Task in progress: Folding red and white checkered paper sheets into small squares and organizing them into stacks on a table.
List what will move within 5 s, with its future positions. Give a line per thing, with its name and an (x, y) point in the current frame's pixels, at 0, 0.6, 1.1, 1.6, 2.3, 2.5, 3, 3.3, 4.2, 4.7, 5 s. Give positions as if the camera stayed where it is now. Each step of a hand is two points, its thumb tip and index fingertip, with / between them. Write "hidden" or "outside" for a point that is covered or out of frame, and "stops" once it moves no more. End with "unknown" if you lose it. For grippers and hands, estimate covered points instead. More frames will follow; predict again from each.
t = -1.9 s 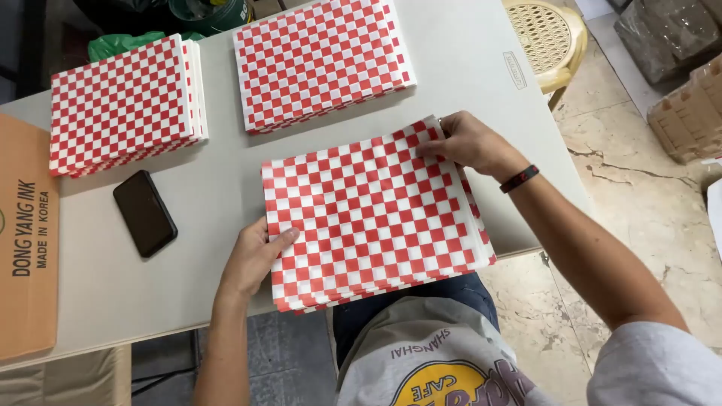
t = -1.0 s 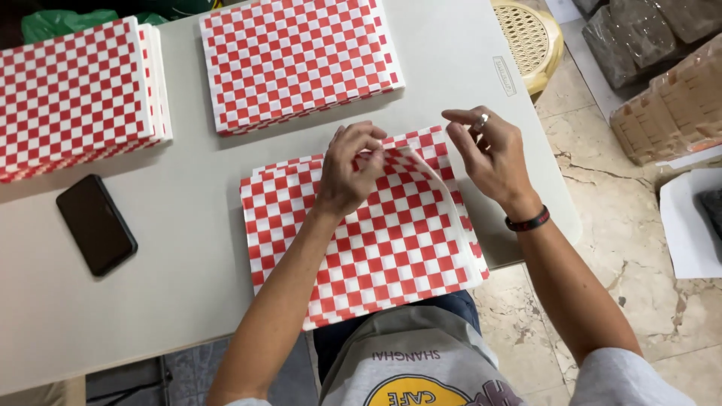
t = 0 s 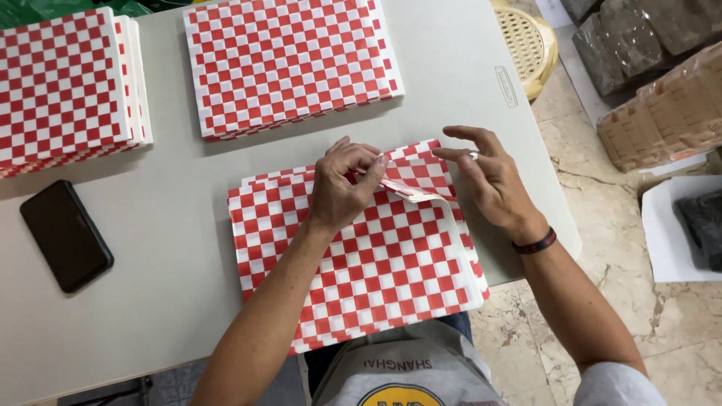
bunch of red and white checkered paper sheets: (354, 255) (353, 255) (356, 255) (357, 248) (366, 253) (356, 250) (370, 220) (373, 195) (367, 219) (372, 211) (349, 221)
left hand: (385, 158)/(377, 179) (388, 160)/(385, 184) (388, 151)/(389, 179) (254, 248)/(206, 213) (251, 263)/(158, 227) (228, 269)/(196, 223) (252, 283)/(239, 253) (263, 270)/(257, 241) (259, 289)/(255, 251) (269, 280)/(269, 253) (229, 279)/(232, 243)
right hand: (468, 156)/(435, 150) (442, 168)/(418, 162) (440, 175)/(435, 175) (429, 178)/(434, 163) (442, 187)/(440, 189) (470, 180)/(469, 170) (492, 213)/(492, 185) (485, 192)/(487, 171) (495, 201)/(503, 171) (488, 206)/(495, 175) (487, 211)/(484, 197)

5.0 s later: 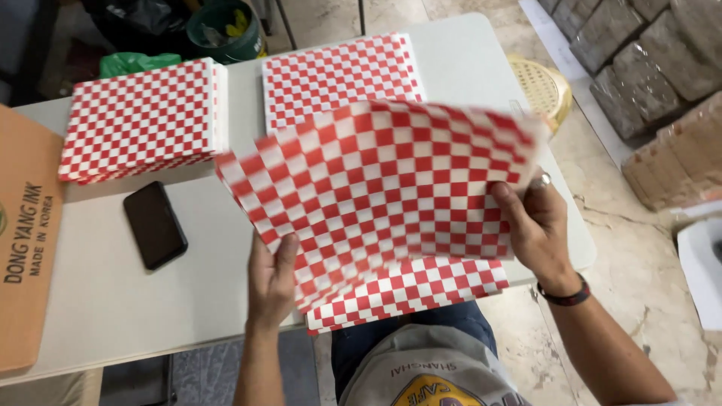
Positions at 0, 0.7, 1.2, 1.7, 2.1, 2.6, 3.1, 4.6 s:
bunch of red and white checkered paper sheets: (386, 192) (394, 237) (392, 239) (388, 241) (387, 241) (385, 240) (386, 219) (385, 232)
left hand: (291, 232)/(294, 209) (402, 187)/(407, 152) (400, 169)/(412, 172) (424, 171)/(417, 186) (421, 176)/(413, 185) (417, 158)/(418, 174) (413, 188)/(418, 174) (422, 180)/(416, 179)
right hand: (495, 186)/(492, 176) (459, 215)/(458, 211) (465, 195)/(461, 201) (459, 167)/(445, 157) (478, 162)/(458, 144) (439, 150)/(436, 150) (454, 131)/(440, 133) (472, 160)/(449, 156)

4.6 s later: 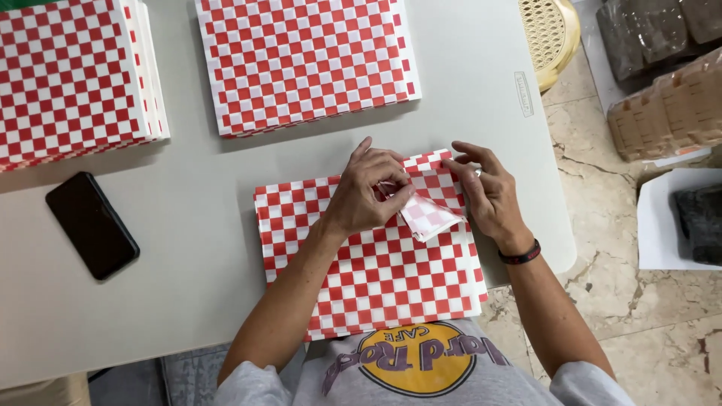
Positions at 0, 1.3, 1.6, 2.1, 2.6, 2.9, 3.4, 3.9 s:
left hand: (412, 191)/(405, 189) (417, 178)/(406, 196) (418, 185)/(403, 188) (423, 193)/(406, 193) (419, 188)/(409, 179) (421, 196)/(413, 163) (422, 182)/(402, 192) (421, 180)/(406, 161)
right hand: (471, 172)/(444, 160) (459, 184)/(434, 168) (474, 182)/(440, 161) (470, 171)/(442, 159) (483, 173)/(451, 148) (476, 169)/(444, 157) (465, 177)/(437, 166) (483, 169)/(450, 151)

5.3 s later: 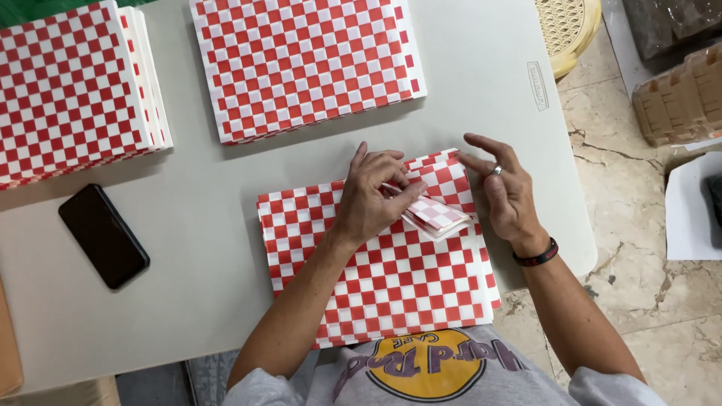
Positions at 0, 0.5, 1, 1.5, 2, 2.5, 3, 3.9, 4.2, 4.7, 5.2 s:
left hand: (424, 188)/(407, 190) (415, 178)/(418, 189) (424, 198)/(430, 186) (390, 178)/(408, 201) (419, 191)/(403, 196) (422, 191)/(404, 210) (425, 189)/(406, 198) (423, 190)/(405, 197) (419, 187)/(411, 178) (425, 191)/(406, 196) (420, 185)/(399, 203)
right hand: (495, 176)/(459, 155) (451, 213)/(450, 192) (454, 204)/(448, 192) (474, 185)/(459, 162) (460, 187)/(435, 170) (468, 176)/(447, 159) (463, 183)/(438, 165) (477, 196)/(452, 159) (484, 183)/(461, 147) (476, 196)/(453, 156) (481, 186)/(461, 147)

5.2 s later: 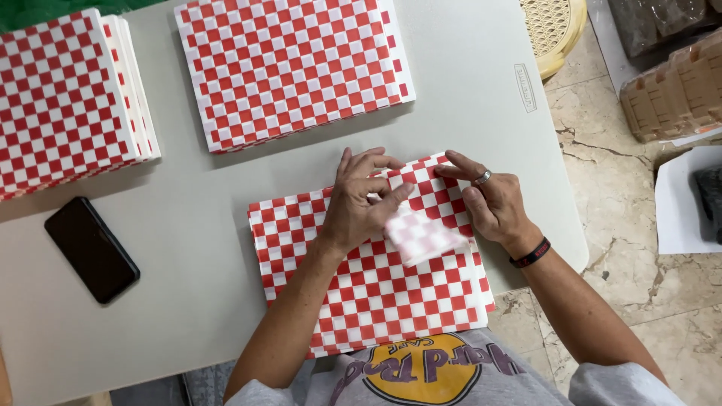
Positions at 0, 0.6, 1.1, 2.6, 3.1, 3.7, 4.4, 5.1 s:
left hand: (412, 191)/(391, 209) (411, 202)/(409, 172) (415, 194)/(397, 202) (415, 190)/(393, 202) (412, 188)/(394, 202) (413, 197)/(403, 166) (413, 188)/(395, 197) (407, 199)/(404, 169)
right hand: (472, 190)/(452, 151) (484, 189)/(462, 150) (467, 197)/(443, 158) (468, 196)/(444, 156) (477, 186)/(455, 147) (489, 191)/(470, 150) (464, 202)/(440, 165) (467, 207)/(450, 160)

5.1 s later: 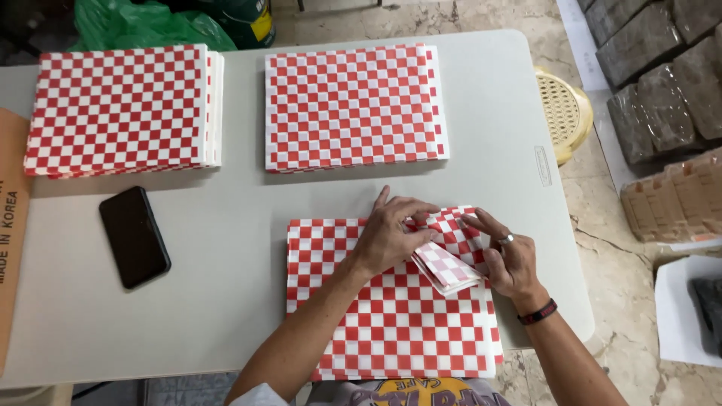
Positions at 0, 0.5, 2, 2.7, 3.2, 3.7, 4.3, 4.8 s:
left hand: (436, 237)/(437, 211) (434, 234)/(443, 208) (428, 212)/(440, 213) (440, 235)/(426, 240) (443, 237)/(431, 232) (442, 235)/(425, 235) stops
right hand: (489, 252)/(478, 209) (477, 229)/(484, 200) (476, 249)/(455, 248) (494, 242)/(472, 212) (519, 231)/(500, 197) (498, 243)/(481, 206) (498, 234)/(481, 202) (512, 239)/(495, 198)

